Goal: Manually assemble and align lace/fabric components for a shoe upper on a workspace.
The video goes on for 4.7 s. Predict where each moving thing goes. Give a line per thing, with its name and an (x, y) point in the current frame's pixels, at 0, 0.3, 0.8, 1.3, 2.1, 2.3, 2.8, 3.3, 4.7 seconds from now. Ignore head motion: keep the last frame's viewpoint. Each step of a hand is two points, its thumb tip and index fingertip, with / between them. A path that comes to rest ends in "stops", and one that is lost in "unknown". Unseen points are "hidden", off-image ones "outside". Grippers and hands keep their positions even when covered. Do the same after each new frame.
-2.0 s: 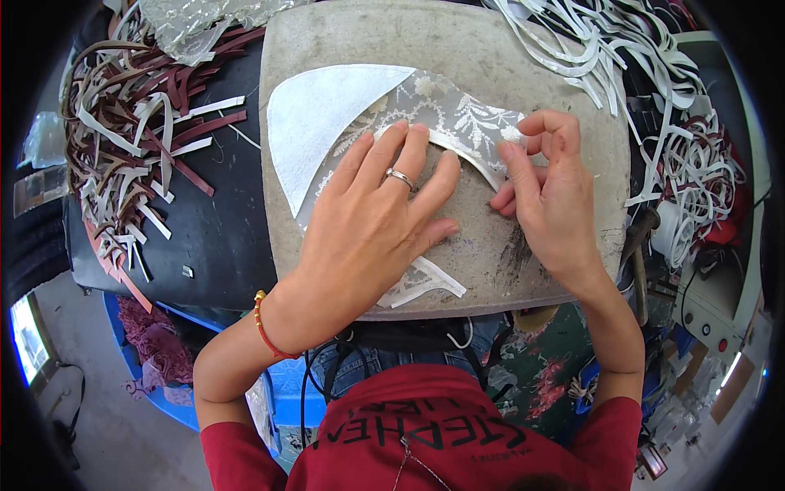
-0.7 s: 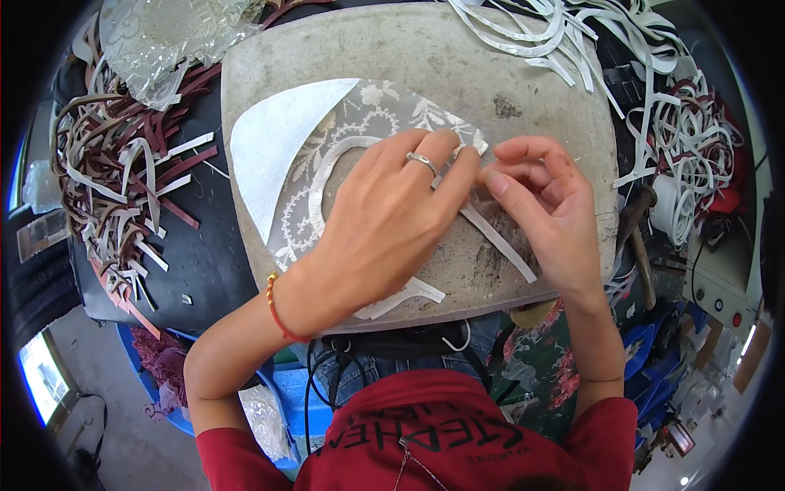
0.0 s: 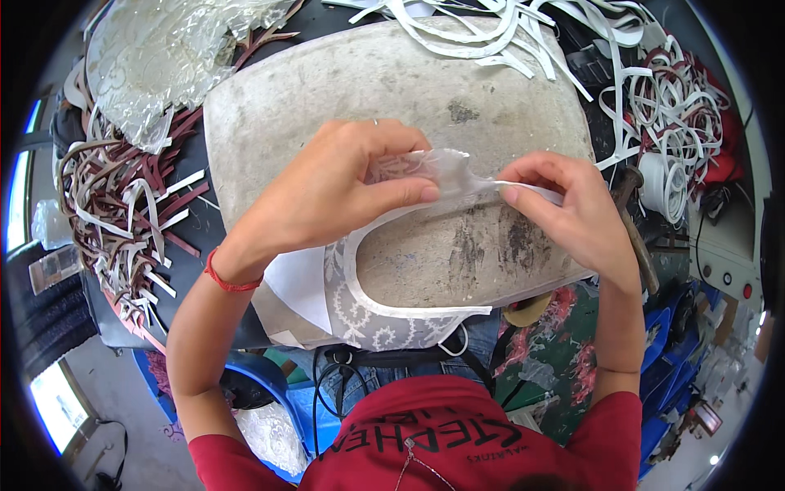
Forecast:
lace shoe upper with white toe cap: (337, 276) (346, 271) (344, 273) (340, 259) (339, 253) (342, 253) (339, 255) (340, 254) (356, 272)
white U-shaped trim strip: (351, 252) (359, 251) (359, 256) (356, 241) (356, 236) (357, 236) (352, 236) (354, 235) (367, 252)
left hand: (428, 194)/(417, 174) (425, 209)/(414, 184) (429, 197)/(416, 175) (404, 183)/(393, 160) (379, 174)/(367, 158) (381, 165)/(365, 151) (374, 172)/(361, 151) (375, 173)/(359, 150) (377, 188)/(366, 151)
right hand: (515, 195)/(510, 185) (506, 195)/(504, 185) (477, 206)/(483, 152) (467, 181)/(478, 182) (459, 177)/(472, 178) (458, 176)/(471, 177) (456, 177)/(469, 176) (473, 174)/(493, 179) (443, 233)/(422, 215)

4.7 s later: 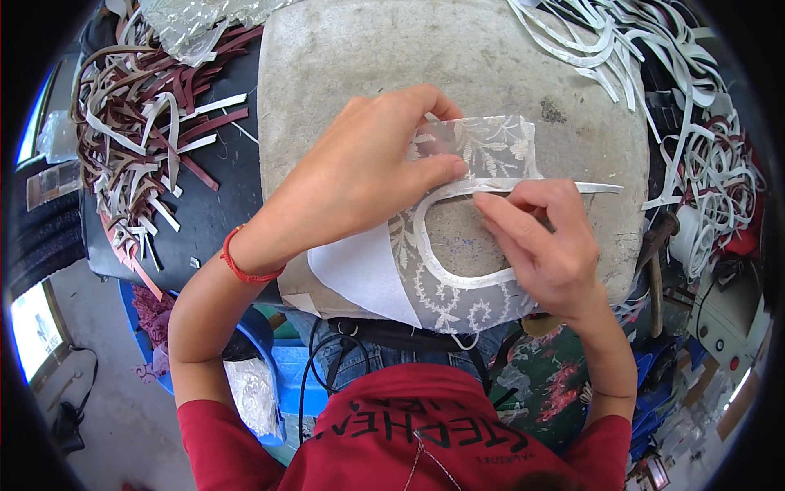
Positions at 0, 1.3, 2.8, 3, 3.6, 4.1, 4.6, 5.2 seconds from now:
lace shoe upper with white toe cap: (402, 245) (409, 249) (403, 257) (404, 258) (404, 271) (406, 273) (380, 240) (359, 208)
white U-shaped trim strip: (420, 227) (424, 249) (417, 250) (415, 244) (414, 245) (421, 250) (395, 225) (395, 225)
left hand: (450, 162)/(444, 120) (466, 196)/(452, 151) (410, 209)/(402, 162) (410, 212)/(396, 174) (415, 194)/(395, 180) (415, 217)/(402, 189) (366, 206)/(364, 119) (472, 320)/(502, 291)
right hand: (501, 227)/(491, 203) (518, 218)/(507, 196) (472, 242)/(451, 206) (487, 234)/(463, 202) (497, 188)/(481, 171) (493, 195)/(481, 175) (581, 254)/(584, 237) (531, 310)/(535, 297)

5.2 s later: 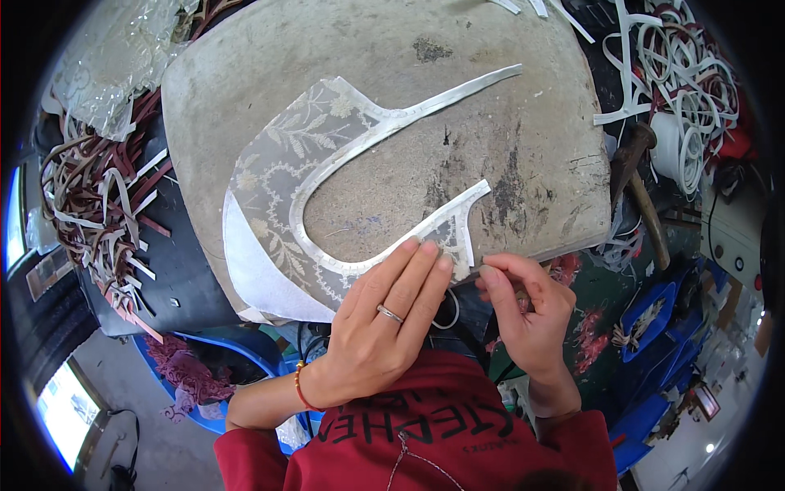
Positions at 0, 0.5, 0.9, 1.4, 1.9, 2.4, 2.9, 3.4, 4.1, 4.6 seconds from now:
lace shoe upper with white toe cap: (270, 218) (261, 214) (287, 220) (269, 238) (282, 267) (163, 267) (312, 247) (374, 223) (290, 233) (430, 285)
white U-shaped trim strip: (297, 221) (286, 215) (336, 208) (317, 232) (332, 259) (171, 145) (171, 145) (303, 199) (372, 217) (378, 203)
left hand: (420, 299)/(440, 261) (362, 262)/(369, 241) (191, 235)/(193, 208) (182, 234)/(183, 210) (184, 239)/(177, 211) (171, 317)/(142, 285) (321, 273)/(224, 176) (374, 266)/(370, 213) (234, 216)/(297, 194) (357, 237)/(370, 191)
right hand: (488, 274)/(489, 258) (490, 254)/(485, 259) (590, 210)/(589, 185) (437, 269)/(402, 240) (445, 252)/(373, 255) (234, 252)/(265, 181) (382, 249)/(370, 214) (516, 209)/(493, 174) (425, 266)/(416, 218) (497, 377)/(449, 201)

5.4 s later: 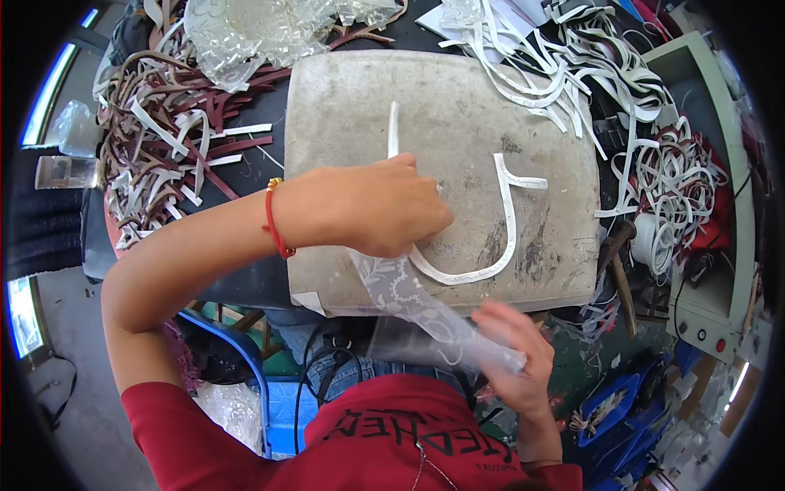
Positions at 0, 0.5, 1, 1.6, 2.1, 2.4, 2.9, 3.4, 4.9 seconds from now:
lace shoe upper with white toe cap: (423, 313) (577, 236) (573, 245) (574, 245) (566, 259) (575, 255) (560, 278) (562, 284) (511, 340)
white U-shaped trim strip: (460, 277) (554, 268) (567, 270) (556, 303) (556, 309) (560, 297) (544, 304) (548, 286) (523, 277)
left hand: (411, 238)/(420, 225) (481, 314)/(476, 301) (513, 321)/(513, 302) (528, 326)/(533, 304) (535, 332)/(529, 322) (533, 334)/(532, 316) (533, 325)/(524, 311) (545, 314)/(540, 301) (515, 302)/(510, 295)
right hand: (474, 353)/(482, 322) (670, 333)/(609, 242) (559, 330)/(557, 278) (555, 313)/(563, 289) (571, 307)/(585, 272) (583, 296)/(597, 266) (598, 279)/(602, 235) (567, 294)/(589, 274) (539, 300)/(561, 269)

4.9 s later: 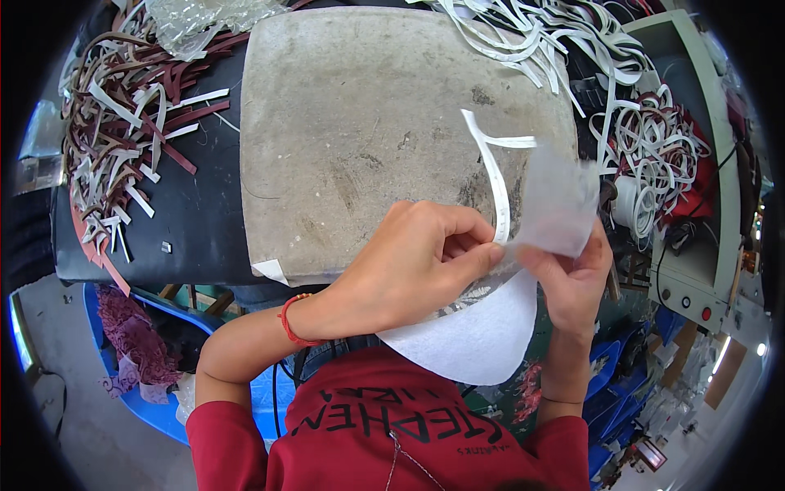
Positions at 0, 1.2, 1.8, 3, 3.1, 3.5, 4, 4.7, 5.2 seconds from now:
lace shoe upper with white toe cap: (491, 301) (457, 296) (488, 250) (437, 279) (437, 280) (433, 286) (438, 283) (441, 277) (432, 295)
white U-shaped trim strip: (502, 227) (487, 214) (479, 197) (443, 255) (438, 254) (427, 267) (434, 264) (435, 257) (433, 270)
left hand: (493, 258)/(486, 251) (480, 245)/(470, 246) (474, 240)/(469, 221) (429, 118)/(469, 138) (422, 115)/(464, 136) (418, 112)/(459, 129) (428, 120)/(464, 133) (441, 154)/(447, 122) (438, 150)/(440, 125)
right hand: (520, 255)/(542, 220) (507, 230)/(527, 212) (504, 211)/(516, 197) (485, 206)/(481, 191) (484, 208)/(482, 200) (476, 223)/(481, 207) (478, 195)/(481, 192) (472, 196)/(485, 180) (470, 193)/(481, 179)

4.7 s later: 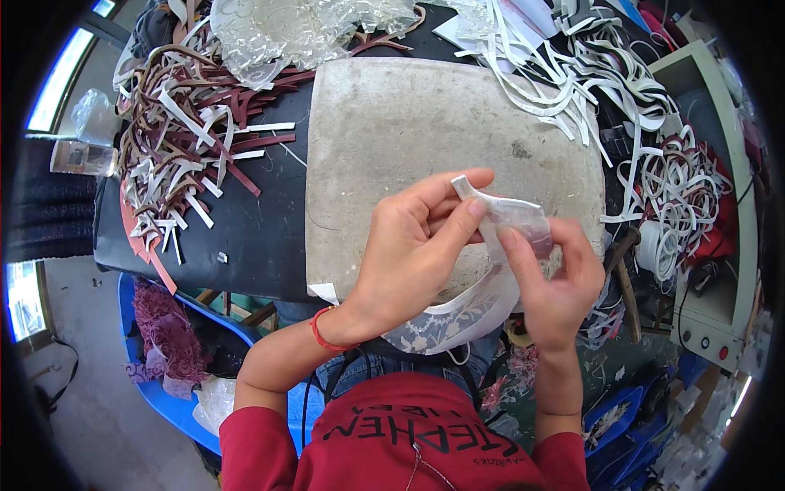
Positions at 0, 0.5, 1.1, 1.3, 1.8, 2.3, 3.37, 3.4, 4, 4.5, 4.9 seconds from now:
lace shoe upper with white toe cap: (476, 309) (467, 324) (476, 320) (475, 318) (476, 313) (490, 318) (486, 315) (486, 315) (497, 331) (460, 299) (465, 293)
white U-shaped trim strip: (472, 292) (470, 303) (471, 305) (466, 304) (466, 298) (478, 302) (477, 299) (477, 299) (502, 296) (453, 288) (460, 281)
left hand: (483, 207)/(489, 177) (481, 202)/(483, 178) (494, 230)/(495, 199) (491, 237)/(494, 207) (481, 232)/(485, 224) (463, 195)/(466, 206) (472, 197)/(474, 207) (469, 194)/(473, 204) (432, 302)/(458, 256) (416, 232)/(417, 208) (423, 224)/(437, 198)
right hand: (506, 242)/(518, 228) (505, 240)/(514, 229) (524, 226)/(537, 201) (527, 228)/(533, 194) (516, 236)/(526, 205) (485, 265)/(480, 247) (496, 238)/(490, 223) (496, 239)/(490, 224) (654, 254)/(621, 237) (511, 272)/(514, 253) (561, 225)/(598, 197)

